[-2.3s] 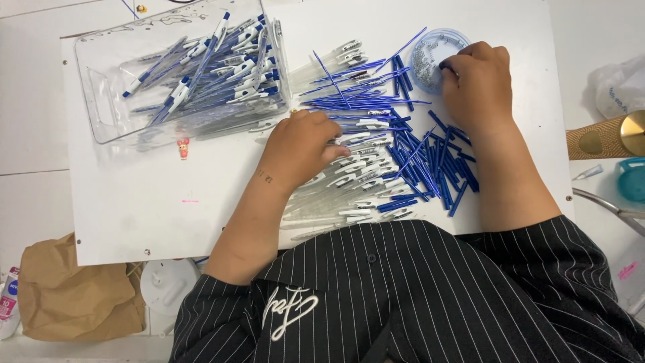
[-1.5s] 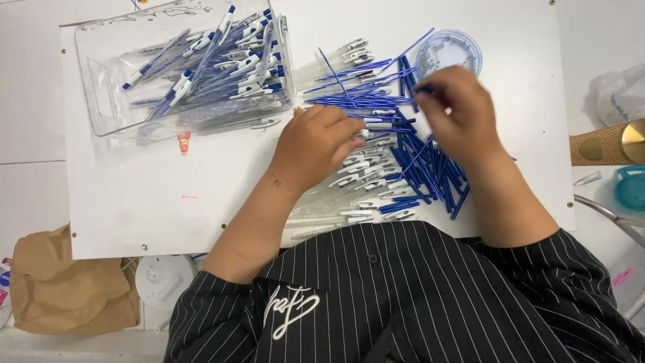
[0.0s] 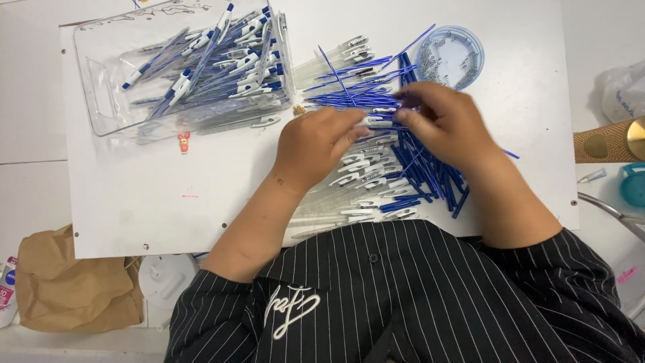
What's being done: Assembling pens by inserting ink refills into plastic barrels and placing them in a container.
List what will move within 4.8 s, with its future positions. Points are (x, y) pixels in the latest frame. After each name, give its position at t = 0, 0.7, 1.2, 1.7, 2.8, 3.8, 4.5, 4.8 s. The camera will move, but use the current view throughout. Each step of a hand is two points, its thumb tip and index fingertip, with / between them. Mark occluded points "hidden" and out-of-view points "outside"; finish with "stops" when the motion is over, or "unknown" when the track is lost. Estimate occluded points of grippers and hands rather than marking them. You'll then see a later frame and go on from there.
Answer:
clear pen barrel with white clip: (369, 121) (353, 106) (354, 110) (354, 110) (355, 111) (357, 114) (365, 117) (369, 121)
thin blue ink refill: hidden (389, 109) (442, 82) (441, 81) (395, 86) hidden hidden hidden
short dark blue pen plunger: hidden hidden hidden hidden hidden (408, 102) (394, 112) (388, 120)
left hand: (362, 131)/(362, 115) (346, 116)/(352, 102) (348, 120)/(355, 99) (348, 120)/(355, 98) (353, 121)/(357, 100) (350, 125)/(357, 104) (355, 127)/(365, 108) (357, 130)/(371, 112)
right hand: (399, 111)/(400, 92) (419, 121)/(408, 108) (474, 70)/(474, 70) (474, 65)/(475, 65) (432, 101)/(420, 74) (422, 108)/(423, 98) (412, 112)/(409, 106) (393, 124)/(387, 117)

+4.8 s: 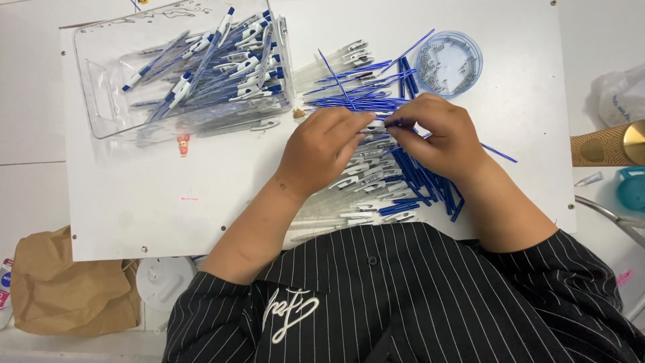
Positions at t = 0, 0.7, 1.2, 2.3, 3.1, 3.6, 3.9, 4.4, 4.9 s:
clear pen barrel with white clip: (371, 124) (367, 116) (364, 116) (215, 58) hidden hidden hidden hidden hidden
clear pen barrel with white clip: hidden hidden hidden (289, 191) (305, 180) (315, 174) (350, 138) (359, 108) (368, 115)
short dark blue pen plunger: (390, 123) (409, 107) (405, 106) (232, 25) hidden hidden hidden hidden hidden
left hand: (359, 133)/(373, 115) (355, 129)/(361, 113) (351, 128)/(359, 115) (222, 61)/(220, 40) (314, 165)/(314, 147) (312, 181)/(317, 167) (344, 146)/(352, 128) (352, 119)/(356, 102) (361, 124)/(368, 109)
right hand: (395, 128)/(389, 120) (416, 108)/(413, 107) (410, 108)/(407, 100) (454, 78)/(451, 64) (465, 65)/(463, 58) (464, 71)/(463, 61) (446, 72)/(442, 58) (449, 73)/(455, 69) (441, 82)/(442, 75)

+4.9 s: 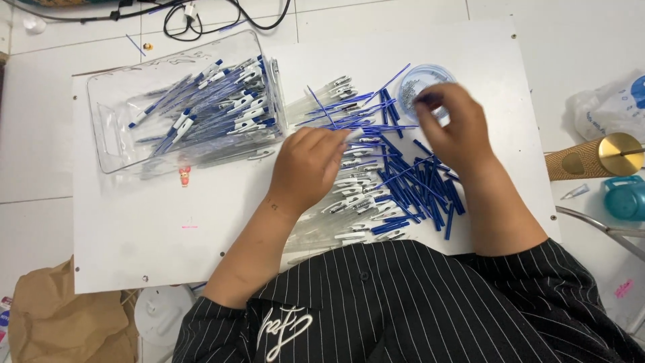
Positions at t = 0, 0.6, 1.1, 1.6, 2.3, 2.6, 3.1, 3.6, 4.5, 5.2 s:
clear pen barrel with white clip: (350, 137) (363, 146) (322, 113) (329, 117) (346, 134) (347, 135) (329, 115) (335, 122) (357, 138) (355, 136)
thin blue ink refill: hidden hidden hidden (381, 124) (434, 97) (410, 108) hidden hidden hidden hidden
left hand: (343, 145)/(349, 131) (352, 153)/(364, 140) (314, 123)/(324, 114) (324, 124)/(330, 118) (337, 139)/(347, 130) (339, 139)/(349, 133) (322, 122)/(326, 123) (331, 130)/(333, 124) (348, 149)/(355, 133) (342, 148)/(352, 130)
right hand: (416, 105)/(416, 98) (388, 141)/(382, 137) (399, 112)/(405, 104) (409, 128)/(402, 117) (464, 80)/(462, 78) (442, 90)/(441, 87) (393, 143)/(389, 130) (397, 135)/(399, 121) (390, 124)/(387, 121) (391, 124)/(389, 122)

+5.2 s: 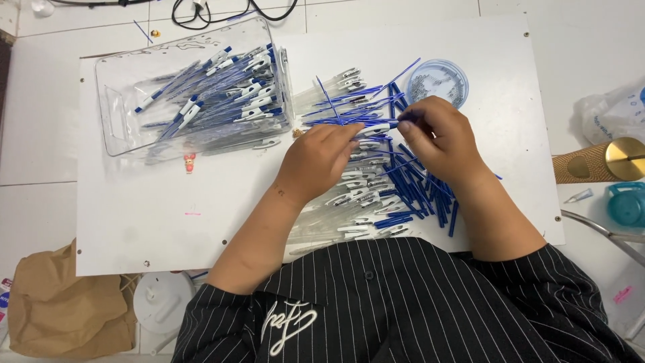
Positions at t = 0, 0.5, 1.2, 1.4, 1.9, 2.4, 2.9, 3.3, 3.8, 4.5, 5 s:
clear pen barrel with white clip: (365, 131) (363, 130) (344, 111) (253, 75) hidden hidden hidden hidden hidden hidden hidden
clear pen barrel with white clip: hidden hidden hidden hidden hidden hidden hidden (350, 129) (356, 123) (344, 100) (318, 94)
short dark blue pen plunger: (394, 124) (393, 123) (375, 105) (285, 70) hidden hidden hidden hidden hidden hidden hidden
left hand: (351, 143)/(362, 124) (350, 141)/(363, 122) (325, 119)/(339, 103) (247, 86)/(250, 68) (300, 98)/(306, 82) (340, 149)/(339, 144) (338, 137)/(338, 134) (342, 132)/(342, 128) (342, 129)/(351, 120) (327, 117)/(339, 102) (317, 109)/(318, 93)
right hand: (402, 120)/(400, 118) (403, 123)/(395, 116) (412, 112)/(408, 99) (451, 86)/(446, 77) (455, 81)/(455, 71) (457, 92)/(455, 85) (434, 103)/(437, 98) (440, 100)/(442, 91) (417, 114)/(422, 104) (410, 115)/(410, 86) (356, 137)/(358, 115)

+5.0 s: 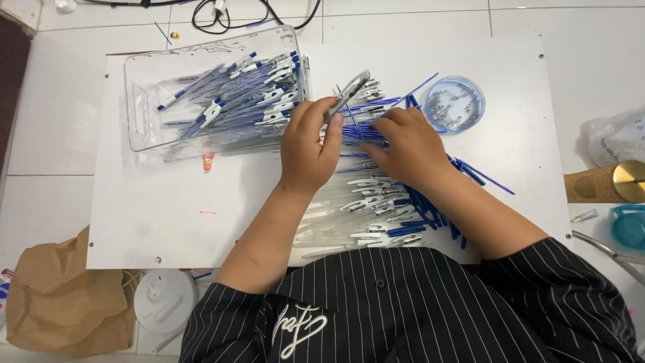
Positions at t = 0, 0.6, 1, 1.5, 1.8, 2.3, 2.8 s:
clear pen barrel with white clip: (340, 102) (339, 102) (367, 118) (375, 125) (371, 125) stops
thin blue ink refill: hidden (378, 118) (475, 96) (458, 101) (465, 100) (408, 107) hidden
left hand: (338, 116)/(339, 102) (333, 114)/(337, 99) (358, 131)/(363, 116) (362, 137)/(369, 121) (362, 134)/(367, 120) stops
right hand: (370, 147)/(374, 125) (396, 121)/(394, 112) (535, 79)/(525, 85) (505, 84)/(499, 86) (517, 83)/(510, 85) (426, 112)/(423, 104) (429, 131)/(433, 122)

